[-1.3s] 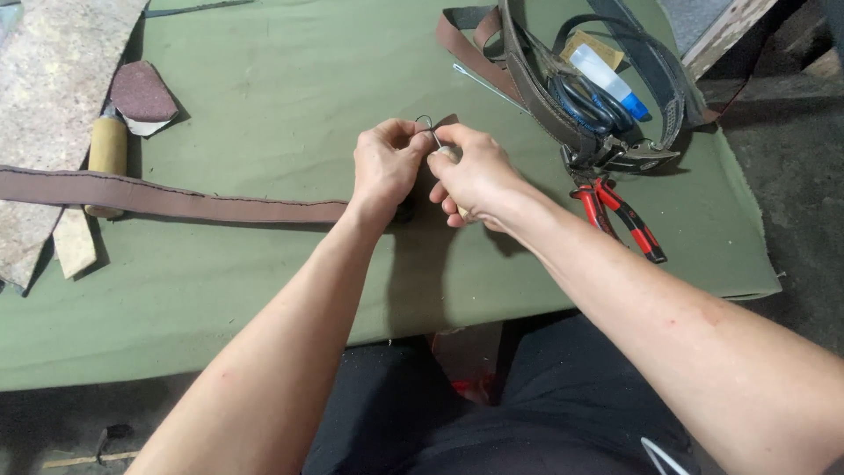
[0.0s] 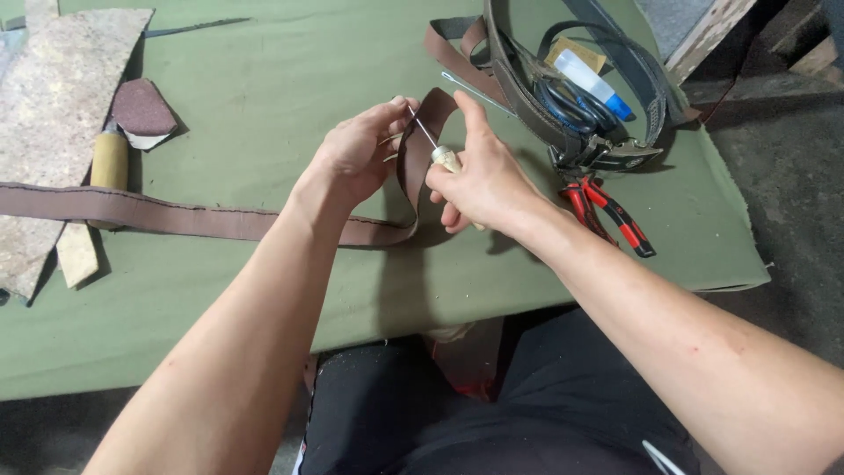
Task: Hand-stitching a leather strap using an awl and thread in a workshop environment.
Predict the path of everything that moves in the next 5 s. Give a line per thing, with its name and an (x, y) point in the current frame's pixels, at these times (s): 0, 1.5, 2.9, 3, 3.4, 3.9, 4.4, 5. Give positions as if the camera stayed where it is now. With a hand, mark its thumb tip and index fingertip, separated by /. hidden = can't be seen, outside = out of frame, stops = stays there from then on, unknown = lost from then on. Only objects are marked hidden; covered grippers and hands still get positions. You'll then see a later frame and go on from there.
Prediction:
long brown leather strap: (237, 224) (230, 223) (279, 231) (280, 231) (269, 230) (286, 232) (286, 232) (206, 225)
black stitching thread: (401, 135) (405, 104) (406, 119) (402, 119) (405, 128) (414, 117) stops
left hand: (402, 100)/(417, 107) (388, 118)/(396, 120) (402, 107)/(390, 111) (403, 104)/(389, 109) (398, 120)/(386, 120) (418, 104)/(416, 111) (401, 119)/(394, 125) (406, 112)/(394, 130)
right hand: (441, 175)/(462, 90) (430, 142)/(448, 113) (443, 176)/(427, 109) (444, 178)/(425, 109) (446, 180)/(427, 113) (447, 178)/(424, 108) (441, 176)/(421, 104) (444, 181)/(426, 111)

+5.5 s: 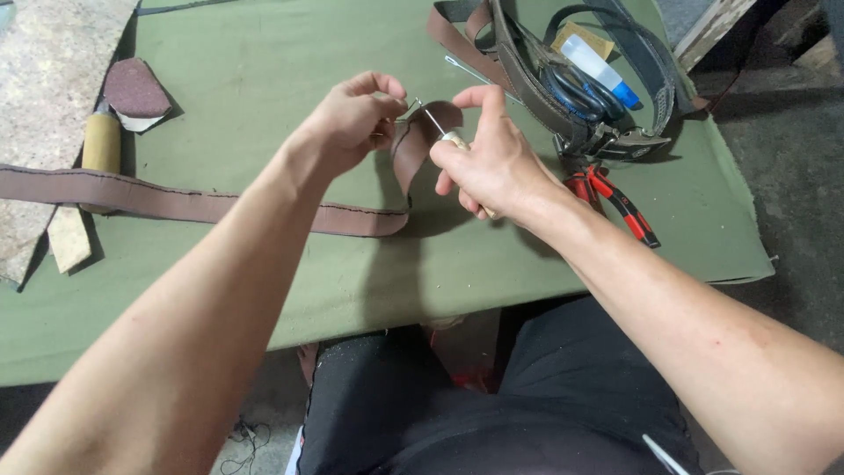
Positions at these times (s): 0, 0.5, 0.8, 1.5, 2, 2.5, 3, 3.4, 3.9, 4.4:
long brown leather strap: (211, 207) (235, 209) stops
wooden-handled stitching awl: (454, 142) (455, 148) (455, 149) (463, 172) (462, 169) (465, 175) (475, 174) (485, 163) (478, 177) (475, 181)
black stitching thread: (406, 115) (417, 113) (423, 111) (425, 108) (432, 113) (432, 117) (437, 123) stops
left hand: (403, 106)/(398, 99) (424, 107)/(431, 118) (438, 136)/(431, 130) (435, 122)/(431, 123) (441, 126)/(438, 130) (436, 128)/(434, 134) (434, 132)/(433, 138) (433, 128)/(432, 132) (441, 131)/(440, 127) (433, 131)/(437, 128)
right hand: (448, 159)/(458, 110) (446, 159)/(457, 122) (440, 152)/(443, 124) (445, 140)/(446, 114) (448, 138)/(449, 118) (448, 144)/(449, 119) (454, 150)/(450, 125) (458, 140)/(447, 129) (456, 150)/(453, 125) (453, 148)/(446, 133)

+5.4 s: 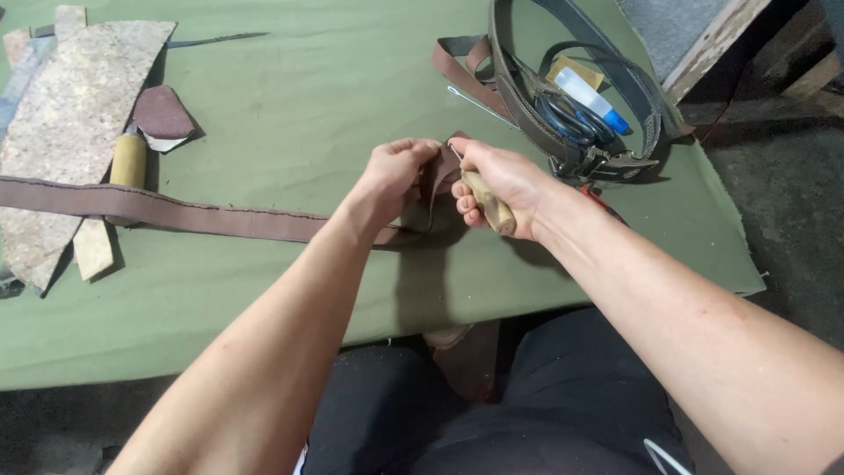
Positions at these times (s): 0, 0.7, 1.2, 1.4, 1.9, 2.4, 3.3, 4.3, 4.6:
wooden-handled stitching awl: (481, 193) (491, 173) (490, 173) (488, 171) (480, 172) (487, 167) (514, 196) stops
black stitching thread: (447, 142) (443, 124) (442, 130) (448, 134) (445, 130) (441, 136) (436, 147) hidden hidden
right hand: (462, 161)/(457, 143) (469, 138)/(449, 124) (470, 139)/(454, 129) (468, 137)/(460, 121) (456, 138)/(451, 124) (457, 150)/(445, 144) (462, 140)/(468, 111) (438, 143)/(446, 149) (436, 146)/(444, 153)

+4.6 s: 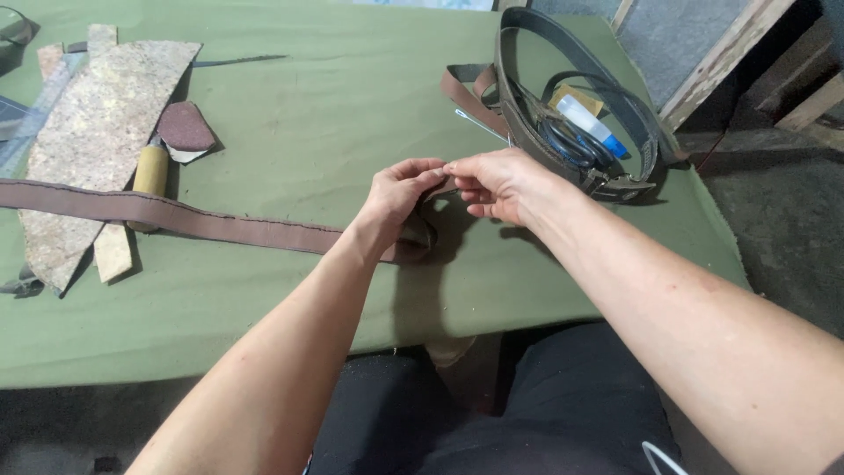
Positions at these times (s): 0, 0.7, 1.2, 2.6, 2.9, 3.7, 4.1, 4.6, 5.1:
black stitching thread: hidden hidden hidden (452, 139) (454, 144) (456, 141) (466, 129) (448, 119) (446, 132)
left hand: (449, 171)/(445, 166) (449, 173)/(449, 154) (452, 175)/(459, 162) (438, 143)/(428, 136) (444, 142)/(430, 136) (442, 143)/(433, 137) (448, 154)/(433, 115) (426, 116)/(420, 101) (422, 128)/(418, 118)
right hand: (446, 165)/(453, 172) (441, 163)/(446, 160) (448, 154)/(452, 154) (499, 119)/(477, 90) (465, 129)/(463, 133) (486, 124)/(464, 109) (486, 134)/(466, 103) (469, 122)/(457, 78) (470, 122)/(454, 87)

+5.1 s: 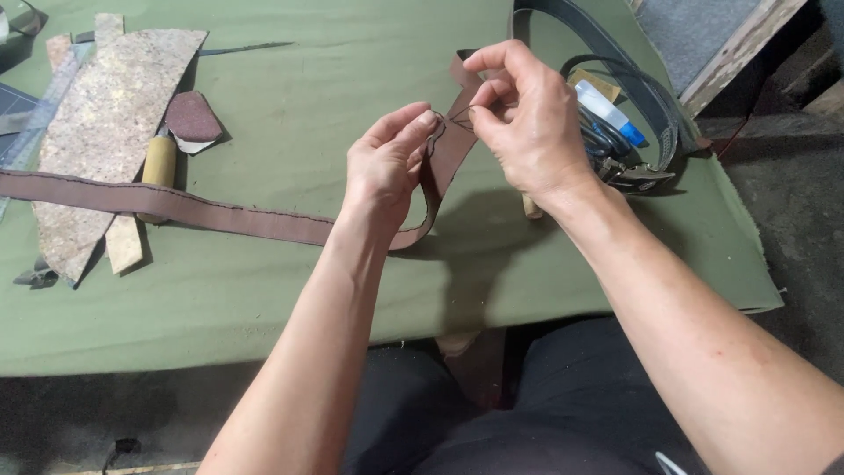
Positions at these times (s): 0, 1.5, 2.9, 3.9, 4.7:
black stitching thread: (456, 120) (460, 128) (462, 127) (466, 126) (471, 134)
left hand: (432, 116)/(428, 106) (433, 128)/(434, 140) (437, 138)/(450, 137) (443, 126)/(445, 137) (441, 147)/(448, 140)
right hand: (482, 110)/(466, 73) (488, 123)/(475, 96) (486, 116)/(469, 89) (487, 106)/(475, 82) (496, 111)/(468, 101)

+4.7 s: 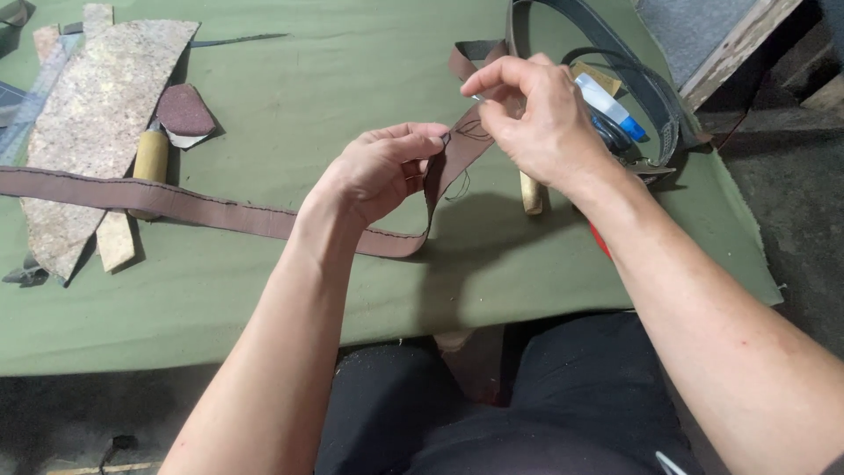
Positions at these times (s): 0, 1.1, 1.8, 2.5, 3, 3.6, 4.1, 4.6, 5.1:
black stitching thread: (470, 129) (470, 136) (468, 145) (486, 114) (456, 133) (457, 130) (480, 138) (474, 145) (470, 150)
left hand: (438, 143)/(445, 135) (454, 131)/(449, 135) (455, 131)/(456, 141) (442, 148)/(448, 147) (445, 140)/(449, 139) (432, 128)/(442, 132) (438, 132)/(451, 127) (436, 134)/(446, 112) (430, 137)/(439, 113)
right hand: (494, 105)/(466, 95) (478, 96)/(470, 105) (488, 125)/(479, 124) (546, 87)/(539, 68) (466, 117)/(444, 131) (477, 123)/(479, 132) (471, 103)/(472, 111) (493, 85)/(477, 120) (475, 153)/(469, 136)

